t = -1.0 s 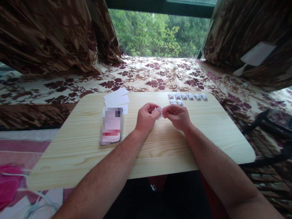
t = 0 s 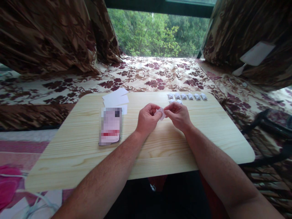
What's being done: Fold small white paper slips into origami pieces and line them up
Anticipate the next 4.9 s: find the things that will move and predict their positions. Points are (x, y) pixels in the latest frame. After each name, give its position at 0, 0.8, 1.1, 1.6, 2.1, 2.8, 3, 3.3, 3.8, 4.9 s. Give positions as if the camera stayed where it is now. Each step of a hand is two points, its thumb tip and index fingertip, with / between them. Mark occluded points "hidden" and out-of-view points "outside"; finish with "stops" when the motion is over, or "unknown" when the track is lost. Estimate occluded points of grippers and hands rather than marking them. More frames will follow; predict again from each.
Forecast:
small folded white origami paper: (162, 113) (163, 120) (163, 121) (163, 124) (163, 125) (163, 125) (163, 125) (163, 125) (164, 125) (164, 122)
left hand: (163, 113)/(160, 110) (162, 118)/(162, 120) (162, 119)/(162, 121) (162, 121)/(162, 123) (161, 123)/(162, 123) (161, 123)/(161, 123) (161, 123)/(161, 124) (161, 123)/(160, 124) (164, 121)/(163, 123) (164, 119)/(162, 122)
right hand: (163, 111)/(165, 111) (163, 115)/(164, 114) (163, 116)/(164, 115) (163, 118)/(163, 117) (162, 119)/(163, 118) (163, 119)/(163, 119) (163, 119)/(163, 118) (162, 119)/(163, 118) (162, 118)/(164, 115) (164, 115)/(165, 111)

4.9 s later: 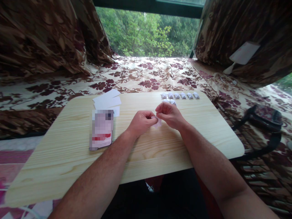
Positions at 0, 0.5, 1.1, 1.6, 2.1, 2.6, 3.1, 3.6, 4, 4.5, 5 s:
small folded white origami paper: (157, 122) (158, 123) (157, 120) (156, 119) (155, 116) (155, 117) (154, 119) (155, 120) (154, 121) (154, 120) (154, 113)
left hand: (157, 120)/(156, 123) (159, 118)/(157, 122) (158, 116)/(155, 120) (157, 115)/(154, 119) (156, 113)/(153, 116) (158, 114)/(153, 116) (157, 114)/(152, 117) (158, 115)/(152, 117) (157, 115)/(152, 118) (155, 114)/(151, 117) (156, 116)/(153, 119)
right hand: (156, 116)/(158, 111) (157, 115)/(159, 111) (157, 113)/(157, 113) (157, 114)/(157, 116) (156, 113)/(158, 115) (157, 114)/(159, 117) (155, 115)/(158, 118) (155, 115)/(158, 119) (155, 116)/(158, 119) (156, 116)/(158, 119) (157, 112)/(159, 114)

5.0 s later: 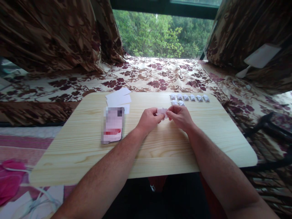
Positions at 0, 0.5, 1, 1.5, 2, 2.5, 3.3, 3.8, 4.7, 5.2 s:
right hand: (166, 112)/(168, 114) (164, 114)/(167, 114) (165, 113)/(167, 113) (165, 113)/(166, 113) (166, 114)/(164, 116) (166, 115)/(163, 117) (166, 113)/(166, 115) (166, 115)/(163, 117) (164, 112)/(167, 116) (164, 113)/(167, 117)

